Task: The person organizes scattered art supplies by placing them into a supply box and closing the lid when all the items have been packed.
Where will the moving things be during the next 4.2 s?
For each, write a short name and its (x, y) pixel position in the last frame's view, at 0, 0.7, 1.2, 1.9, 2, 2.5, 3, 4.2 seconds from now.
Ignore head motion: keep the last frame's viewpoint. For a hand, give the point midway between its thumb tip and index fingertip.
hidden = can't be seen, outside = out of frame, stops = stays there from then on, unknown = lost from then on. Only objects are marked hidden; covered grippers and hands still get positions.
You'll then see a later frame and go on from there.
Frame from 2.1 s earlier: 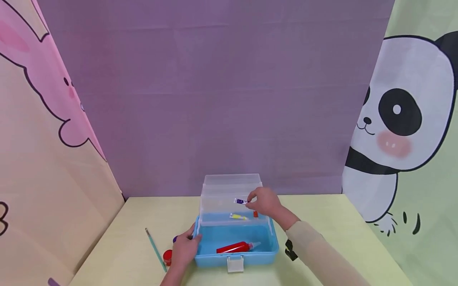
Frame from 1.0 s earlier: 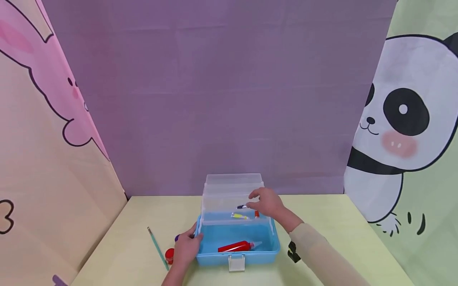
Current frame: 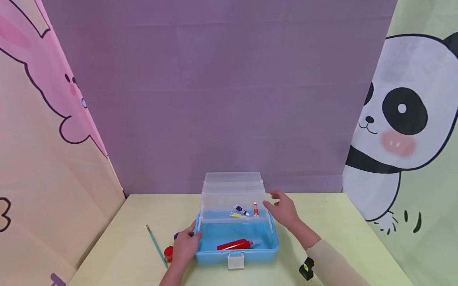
left hand: (192, 223) (192, 223) (192, 223) (192, 223) (192, 224) (186, 226) (157, 226) (174, 237)
right hand: (259, 197) (262, 213) (263, 220) stops

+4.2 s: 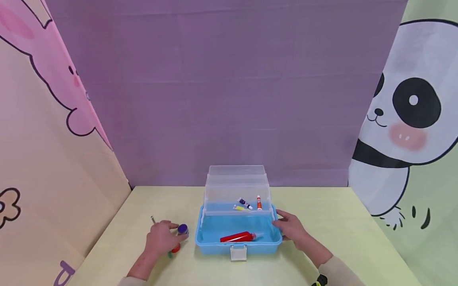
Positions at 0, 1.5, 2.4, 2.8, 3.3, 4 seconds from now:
purple paint jar: (183, 230) (185, 198) (201, 159) (209, 166) (217, 167) (215, 172)
left hand: (178, 229) (181, 197) (198, 161) (204, 167) (212, 168) (211, 172)

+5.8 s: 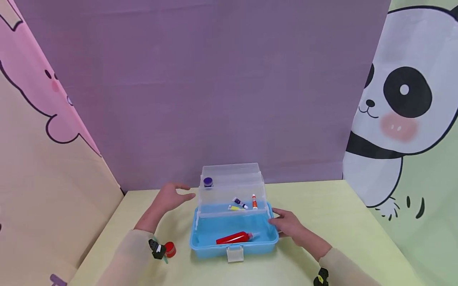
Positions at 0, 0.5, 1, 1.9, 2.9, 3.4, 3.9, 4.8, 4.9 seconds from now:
red paint jar: (170, 249) (170, 249) (170, 249) (170, 249) (173, 221) (189, 199) (205, 183) (215, 167) (216, 169)
left hand: (186, 191) (176, 208) (167, 229) (166, 246) (170, 220) (185, 197) (200, 183) (210, 167) (212, 168)

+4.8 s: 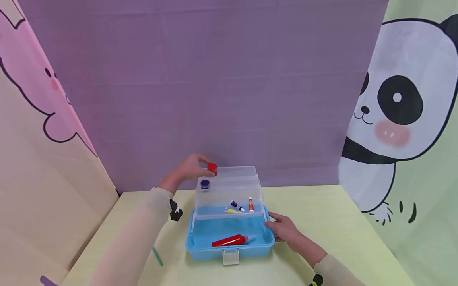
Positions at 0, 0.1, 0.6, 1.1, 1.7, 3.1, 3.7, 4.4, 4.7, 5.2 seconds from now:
red paint jar: (213, 169) (213, 171) (214, 174) (214, 183) stops
teal paintbrush: (157, 256) (157, 256) (157, 256) (157, 256) (157, 256) (157, 256) (155, 243) (156, 227) (157, 214) (163, 192)
left hand: (208, 169) (209, 170) (210, 174) (211, 171) (193, 174) (138, 224) (136, 230) (128, 229) (129, 219) (137, 198)

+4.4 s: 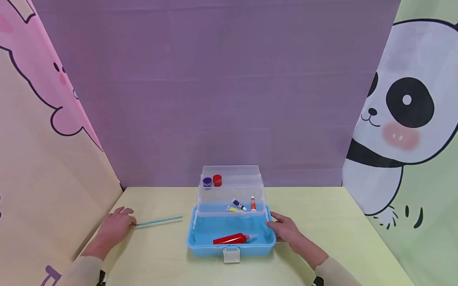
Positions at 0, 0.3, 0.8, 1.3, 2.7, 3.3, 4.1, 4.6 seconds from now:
teal paintbrush: (157, 222) (159, 209) (165, 188) (181, 171) (226, 157) (235, 158) (232, 161) (238, 175)
left hand: (131, 224) (132, 214) (140, 193) (153, 175) (200, 157) (210, 159) stops

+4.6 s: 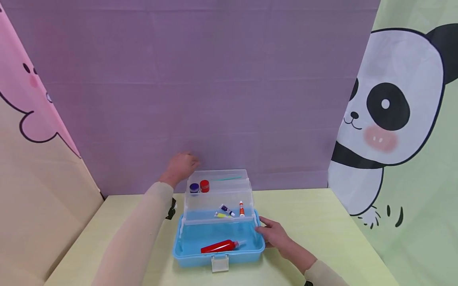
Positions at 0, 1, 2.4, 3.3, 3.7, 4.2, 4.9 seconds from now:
left hand: (194, 163) (175, 183) (177, 192) (177, 190) (179, 191) (177, 188) (176, 182)
right hand: (249, 221) (249, 221) (247, 194) (245, 196) (247, 196) (245, 192) (245, 185)

